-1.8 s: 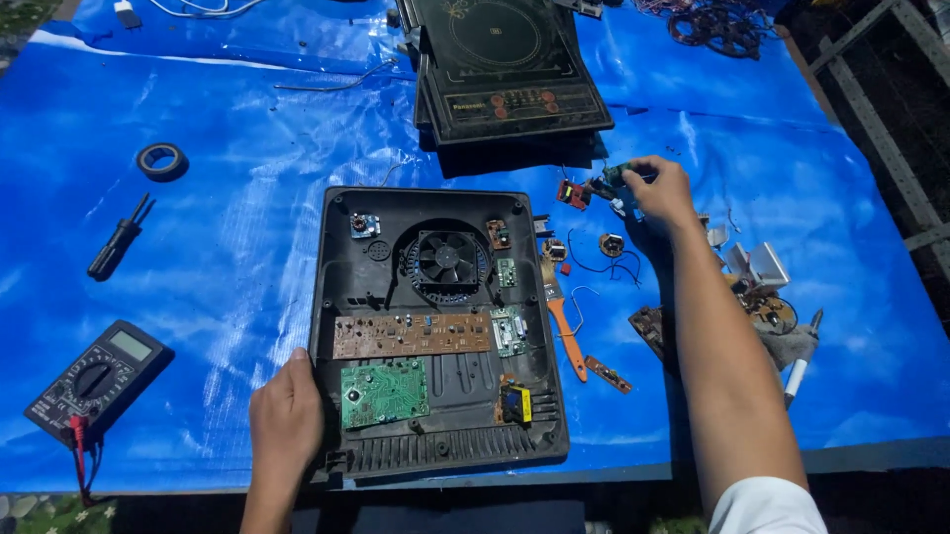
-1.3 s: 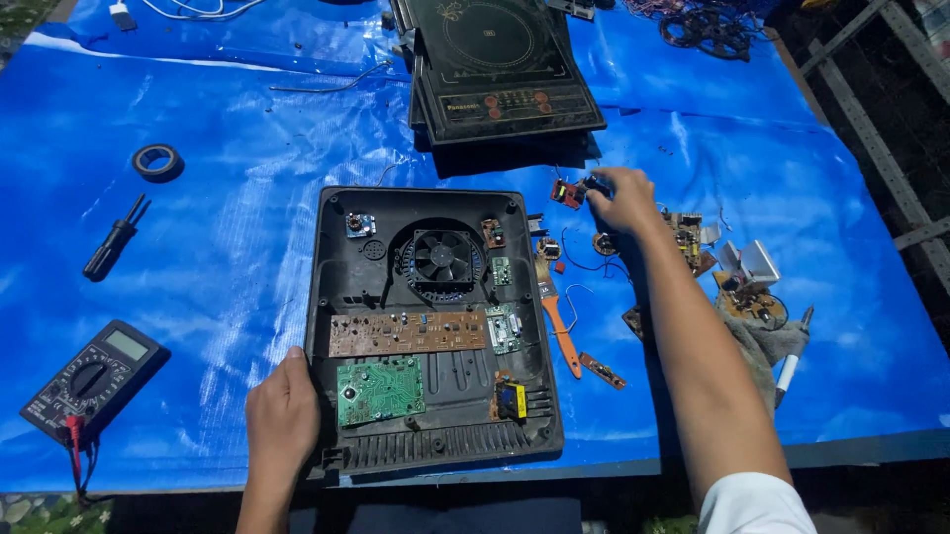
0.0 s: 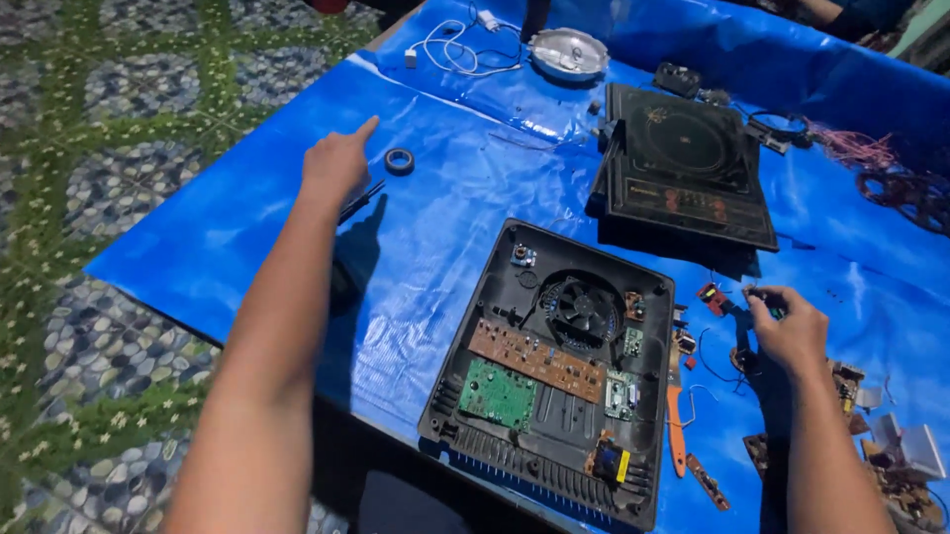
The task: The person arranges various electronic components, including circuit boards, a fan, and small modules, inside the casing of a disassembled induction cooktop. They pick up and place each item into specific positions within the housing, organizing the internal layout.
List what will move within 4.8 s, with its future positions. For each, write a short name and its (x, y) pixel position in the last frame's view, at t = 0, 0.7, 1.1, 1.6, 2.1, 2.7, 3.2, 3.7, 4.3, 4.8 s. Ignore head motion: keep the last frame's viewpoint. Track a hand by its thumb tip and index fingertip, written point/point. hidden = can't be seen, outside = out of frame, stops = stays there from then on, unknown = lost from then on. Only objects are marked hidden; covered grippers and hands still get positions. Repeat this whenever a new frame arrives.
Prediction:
small dark brown module: (766, 300) (760, 300) (761, 297) (745, 293) (743, 288) (736, 289) (724, 272) (583, 174) (574, 221) (641, 281)
left hand: (353, 171)/(372, 121) (435, 126)/(456, 95) (438, 194)/(436, 173) (429, 256)/(414, 238) (426, 256)/(417, 240) stops
right hand: (754, 301)/(764, 294) (749, 303)/(760, 296) (751, 301)/(760, 291) (735, 300)/(744, 290) (734, 294)/(747, 283) (727, 292)/(735, 285) (715, 277)/(723, 268) (581, 180)/(582, 165) (574, 231)/(573, 211) (641, 290)/(642, 275)

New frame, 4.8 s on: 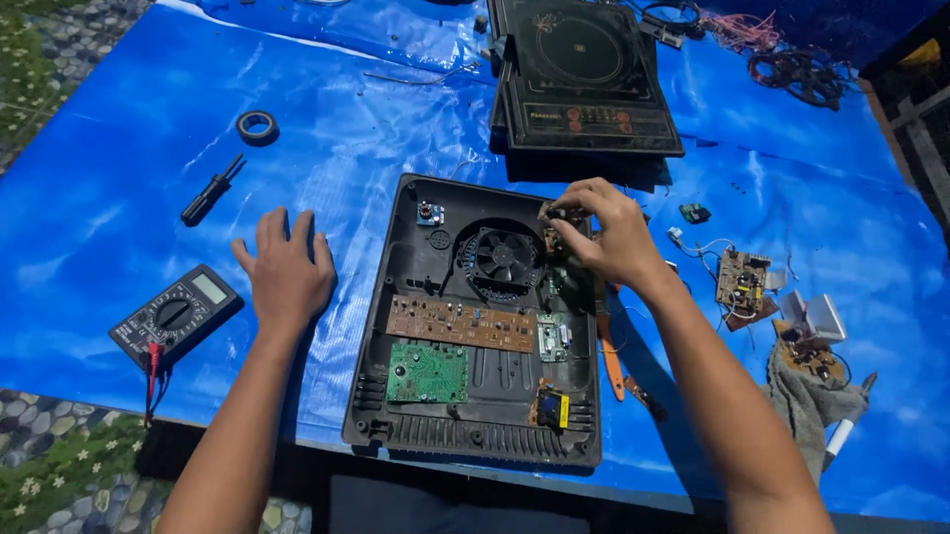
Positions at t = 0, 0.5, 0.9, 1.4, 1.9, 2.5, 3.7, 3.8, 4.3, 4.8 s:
small dark brown module: (558, 214) (599, 222) (539, 220) (435, 216) (420, 223) (421, 234) (512, 305) (528, 299) (685, 305) hidden
right hand: (559, 223)/(558, 207) (602, 229)/(601, 217) (543, 230)/(541, 213) (438, 224)/(433, 209) (416, 225)/(419, 215) (421, 232)/(418, 225) (521, 303)/(508, 294) (543, 295)/(534, 286) (699, 310)/(699, 298) (664, 278)/(666, 261)

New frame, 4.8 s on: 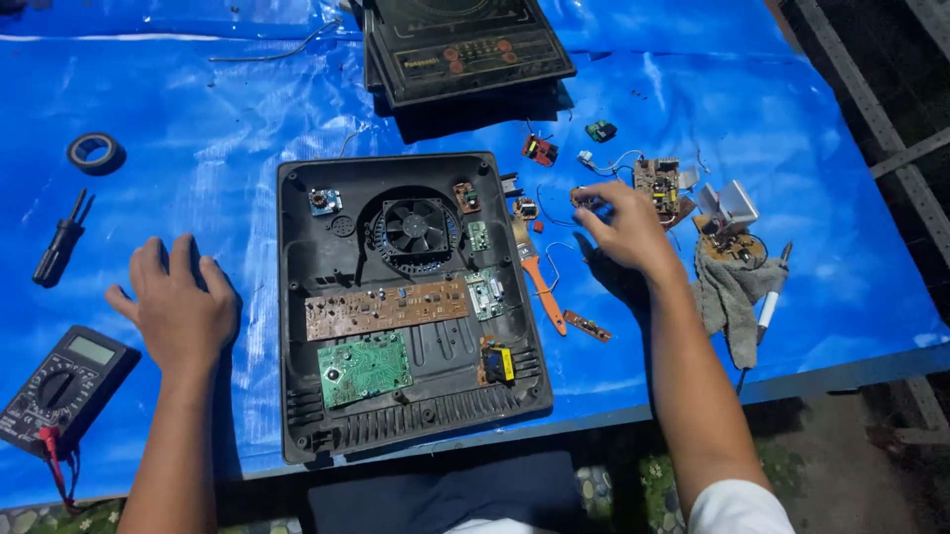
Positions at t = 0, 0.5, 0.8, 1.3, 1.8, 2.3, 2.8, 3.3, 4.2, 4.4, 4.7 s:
red circuit board: (540, 150) (533, 146) (543, 162) (457, 336) (434, 370) (431, 360) (435, 351) stops
right hand: (581, 215)/(580, 196) (543, 164)/(547, 145) (557, 169)/(555, 159) (483, 341)/(474, 328) (459, 377)/(449, 359) (453, 370)/(441, 349) (458, 353)/(446, 332) stops

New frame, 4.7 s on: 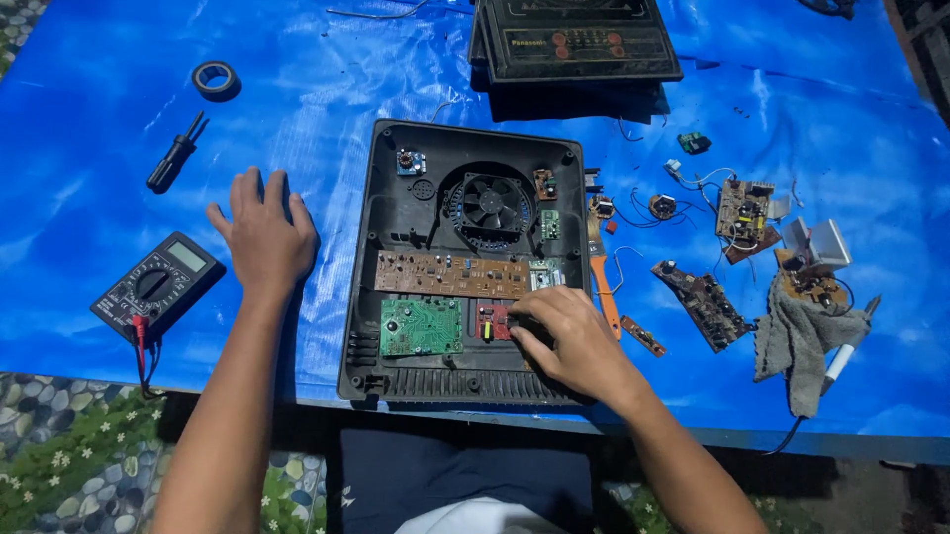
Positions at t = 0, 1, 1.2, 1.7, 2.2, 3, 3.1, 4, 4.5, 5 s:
round coil board: (662, 206) (662, 206) (662, 206) (662, 206) (664, 214) (656, 220) (656, 220) (656, 226) (659, 223) (654, 215)
right hand: (519, 332)/(512, 308) (519, 333)/(512, 308) (554, 304)/(551, 280) (671, 229)/(689, 203) (673, 221)/(680, 206) (741, 238)/(759, 205) (726, 242)/(749, 193) (674, 231)/(675, 209) (660, 234)/(669, 214) (656, 231)/(671, 209)

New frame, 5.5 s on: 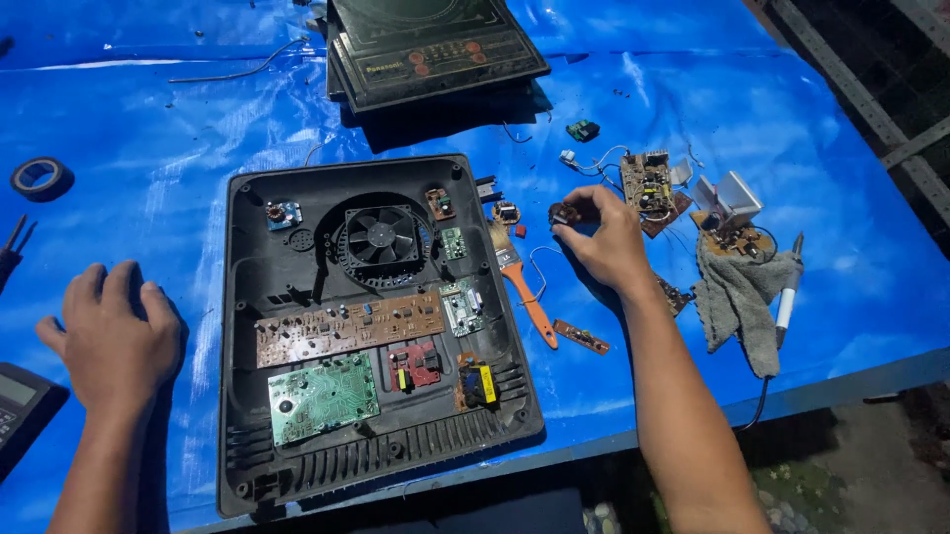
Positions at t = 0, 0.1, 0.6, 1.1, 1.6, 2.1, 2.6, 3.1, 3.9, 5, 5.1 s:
round coil board: (564, 215) (560, 216) (561, 217) (536, 214) (555, 224) (551, 230) (550, 228) (561, 222) (560, 219) (586, 209) (587, 216)
left hand: (147, 289)/(122, 271) (148, 288)/(123, 270) (159, 283)/(134, 266) (159, 284)/(132, 268) (164, 282)/(137, 265) (156, 278)/(139, 260) (151, 277)/(137, 261) (160, 276)/(142, 260) (155, 278)/(141, 260) (160, 282)/(136, 266) (159, 283)/(134, 266)
right hand: (559, 230)/(567, 202) (559, 229)/(566, 199) (560, 224)/(562, 203) (536, 225)/(532, 202) (552, 230)/(558, 210) (551, 235)/(550, 216) (548, 231)/(549, 212) (562, 223)/(566, 206) (562, 222)/(563, 205) (585, 208)/(594, 187) (570, 210)/(572, 187)

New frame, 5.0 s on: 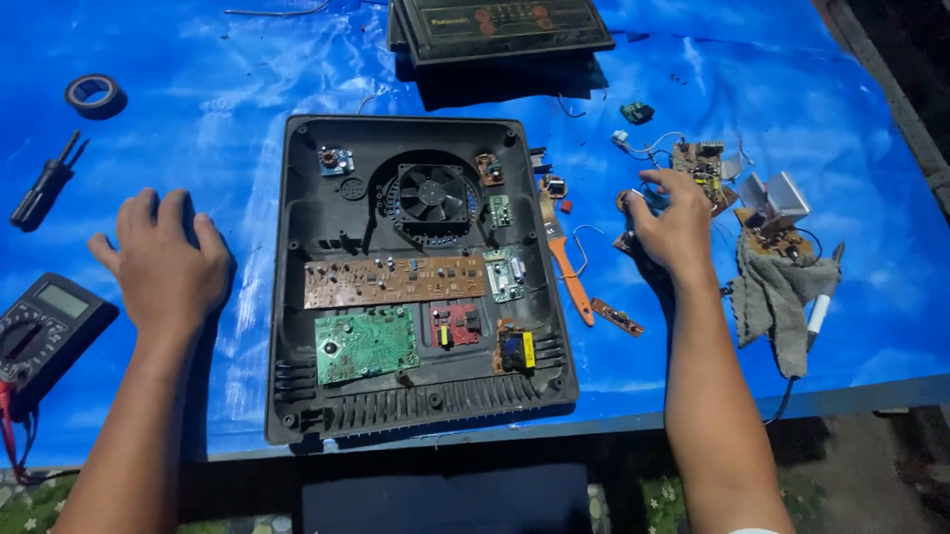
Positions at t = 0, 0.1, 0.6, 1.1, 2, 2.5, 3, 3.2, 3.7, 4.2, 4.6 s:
board with yellow transformer: (515, 349) (515, 349) (515, 349) (515, 349) (515, 349) (518, 345) (385, 184) (335, 188) (348, 208) (334, 184) (340, 196)
small transformer module: (554, 187) (554, 187) (567, 196) (614, 188) (604, 193) stops
right hand: (633, 198)/(644, 178) (618, 198)/(623, 175) (578, 205)/(572, 195) (626, 195)/(622, 172) (625, 200)/(630, 176) (524, 369)/(513, 323) (395, 190)/(368, 148) (343, 195)/(312, 163) (351, 220)/(325, 193) (321, 195)/(339, 167) (315, 205)/(361, 199)

